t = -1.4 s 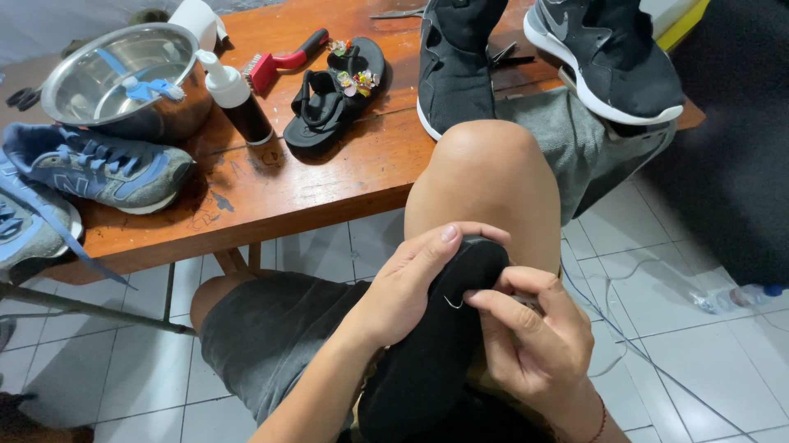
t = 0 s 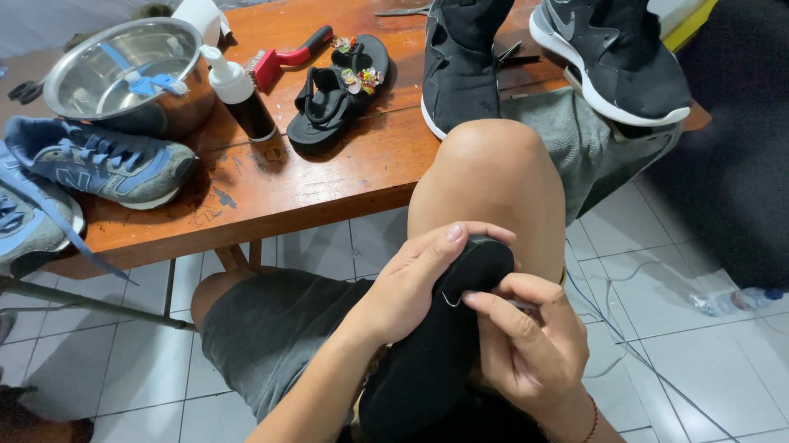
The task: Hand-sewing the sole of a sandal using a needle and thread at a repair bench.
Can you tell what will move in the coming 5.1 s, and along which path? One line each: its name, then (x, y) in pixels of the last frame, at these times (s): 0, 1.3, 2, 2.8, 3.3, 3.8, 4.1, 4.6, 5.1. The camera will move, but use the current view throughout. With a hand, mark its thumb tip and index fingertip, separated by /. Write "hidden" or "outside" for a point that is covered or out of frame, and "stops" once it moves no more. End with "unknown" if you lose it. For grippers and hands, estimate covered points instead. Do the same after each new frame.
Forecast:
black sandal with textured sole: (432, 345) (432, 346) (432, 345) (433, 348) (433, 348) (434, 348) (388, 345) (198, 436) outside
thin metal hook tool: (524, 300) (524, 302) (523, 300) (528, 297) (523, 306) (536, 297) (511, 306) (285, 347) (260, 366)
left hand: (462, 226)/(511, 246) (464, 226)/(510, 247) (465, 226)/(512, 245) (465, 228)/(511, 247) (464, 227)/(511, 246) (462, 224)/(509, 242) (394, 265)/(433, 224) (53, 369)/(166, 299) outside/(104, 314)
right hand: (486, 299)/(473, 294) (484, 302)/(474, 299) (484, 302)/(474, 297) (489, 296)/(479, 292) (482, 305)/(472, 302) (489, 297)/(482, 292) (471, 307)/(469, 304) (253, 371)/(225, 371) (247, 392)/(236, 382)

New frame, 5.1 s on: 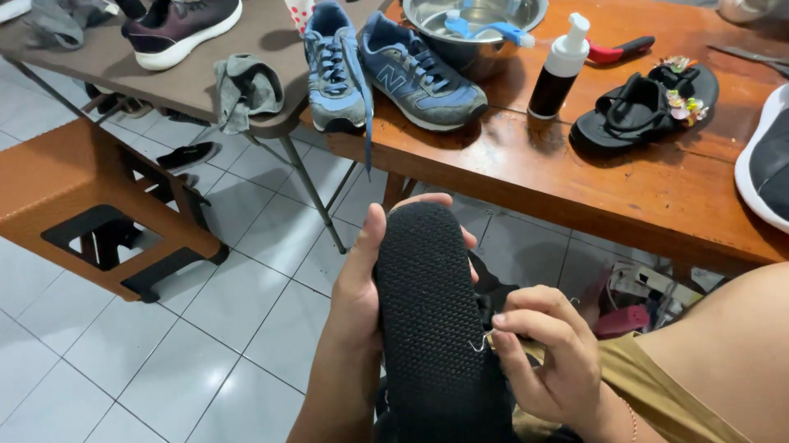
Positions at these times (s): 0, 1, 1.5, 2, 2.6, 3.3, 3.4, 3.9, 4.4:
black sandal with textured sole: (435, 326) (469, 346) (470, 343) (451, 340) (437, 343) stops
thin metal hook tool: (530, 320) (554, 335) (555, 318) (547, 312) (546, 325) (544, 325) (545, 330) (536, 337) (537, 338)
left hand: (374, 207)/(450, 206) (440, 239)/(505, 232) (413, 315)/(488, 246) (390, 351)/(455, 309) (376, 366)/(436, 336) (373, 375)/(426, 352) (374, 374)/(432, 344) (376, 376)/(434, 342) (379, 378)/(431, 354)
right hand: (504, 332)/(503, 319) (506, 375)/(518, 320) (507, 335)/(515, 318) (518, 355)/(515, 315) (490, 364)/(487, 356) (490, 360)/(484, 354) (491, 365)/(483, 356) (487, 376)/(469, 364) (487, 376)/(468, 366)

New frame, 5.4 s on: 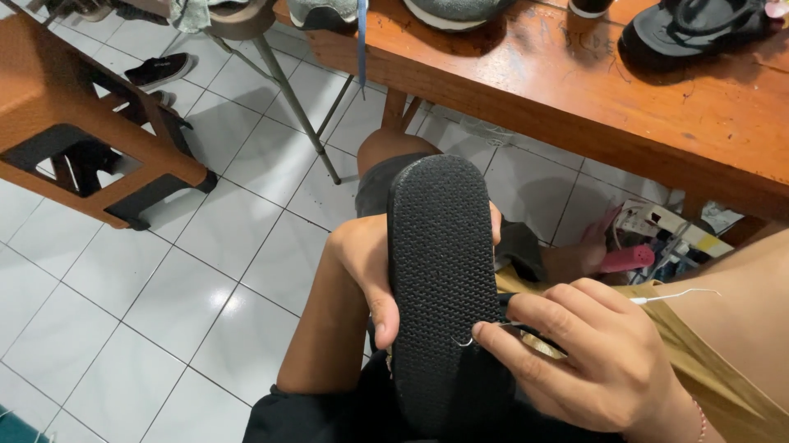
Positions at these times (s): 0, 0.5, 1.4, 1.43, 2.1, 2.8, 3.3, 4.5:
left hand: (381, 342)/(423, 328) (387, 345)/(398, 326) (387, 346)/(430, 331) (387, 346)/(423, 338) (385, 341)/(446, 312) (387, 343)/(439, 323) (387, 342)/(437, 322) (388, 339)/(455, 301)
right hand: (515, 354)/(484, 325) (515, 346)/(482, 324) (517, 338)/(494, 326) (517, 338)/(494, 326) (513, 339)/(492, 328) (509, 337)/(489, 326) stops

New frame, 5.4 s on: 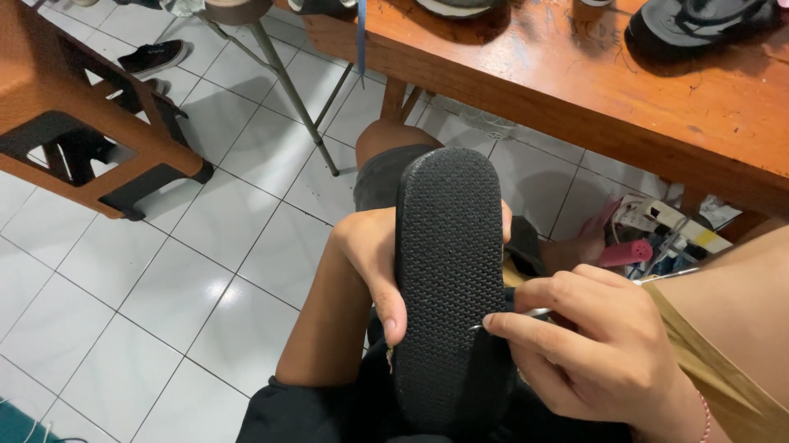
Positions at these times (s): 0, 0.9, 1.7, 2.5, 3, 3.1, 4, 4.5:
thin metal hook tool: (584, 297) (590, 304) (590, 308) (587, 297) (592, 303) (597, 307) (605, 303) (596, 301)
left hand: (390, 336)/(446, 310) (383, 342)/(469, 297) (399, 331)/(459, 301) (393, 339)/(472, 292) (396, 335)/(438, 317) (397, 333)/(456, 303) (407, 330)/(472, 295) (403, 336)/(458, 309)

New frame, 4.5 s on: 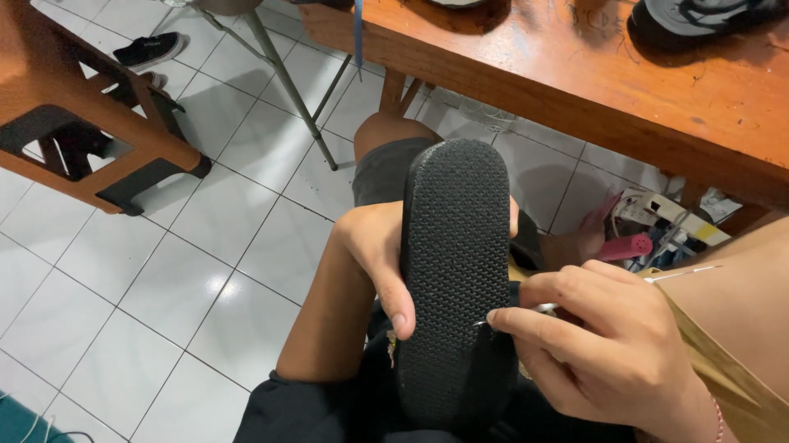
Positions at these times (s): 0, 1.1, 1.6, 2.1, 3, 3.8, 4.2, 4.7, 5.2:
left hand: (400, 330)/(456, 303) (410, 325)/(463, 298) (413, 324)/(480, 281) (420, 326)/(510, 249) (412, 328)/(481, 284) (414, 330)/(472, 294) (413, 331)/(469, 298) (412, 330)/(467, 297) (412, 330)/(474, 293)

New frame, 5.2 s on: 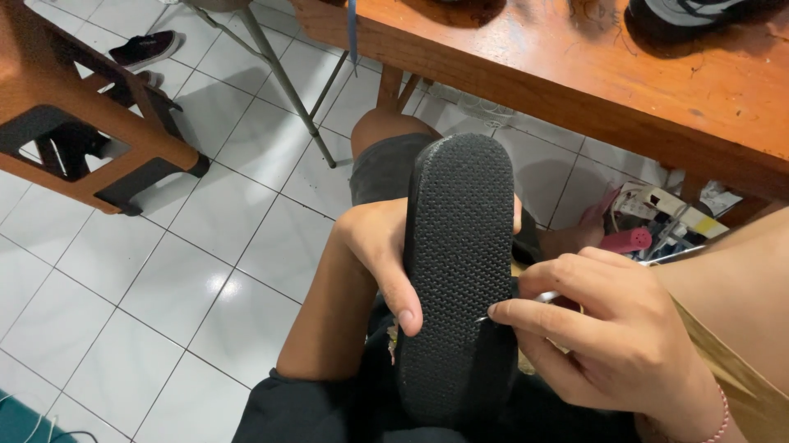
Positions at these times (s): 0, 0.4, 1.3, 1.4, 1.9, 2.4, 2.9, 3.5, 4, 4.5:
thin metal hook tool: (592, 281) (598, 278) (592, 281) (591, 283) (610, 295) (606, 288) (603, 290) (592, 303) (588, 293) (594, 287)
left hand: (408, 327)/(470, 289) (412, 326)/(480, 278) (407, 326)/(462, 293) (407, 327)/(460, 295) (415, 326)/(484, 278) (409, 330)/(475, 289) (409, 328)/(473, 287) (402, 328)/(456, 298) (402, 332)/(443, 311) (403, 330)/(461, 295)

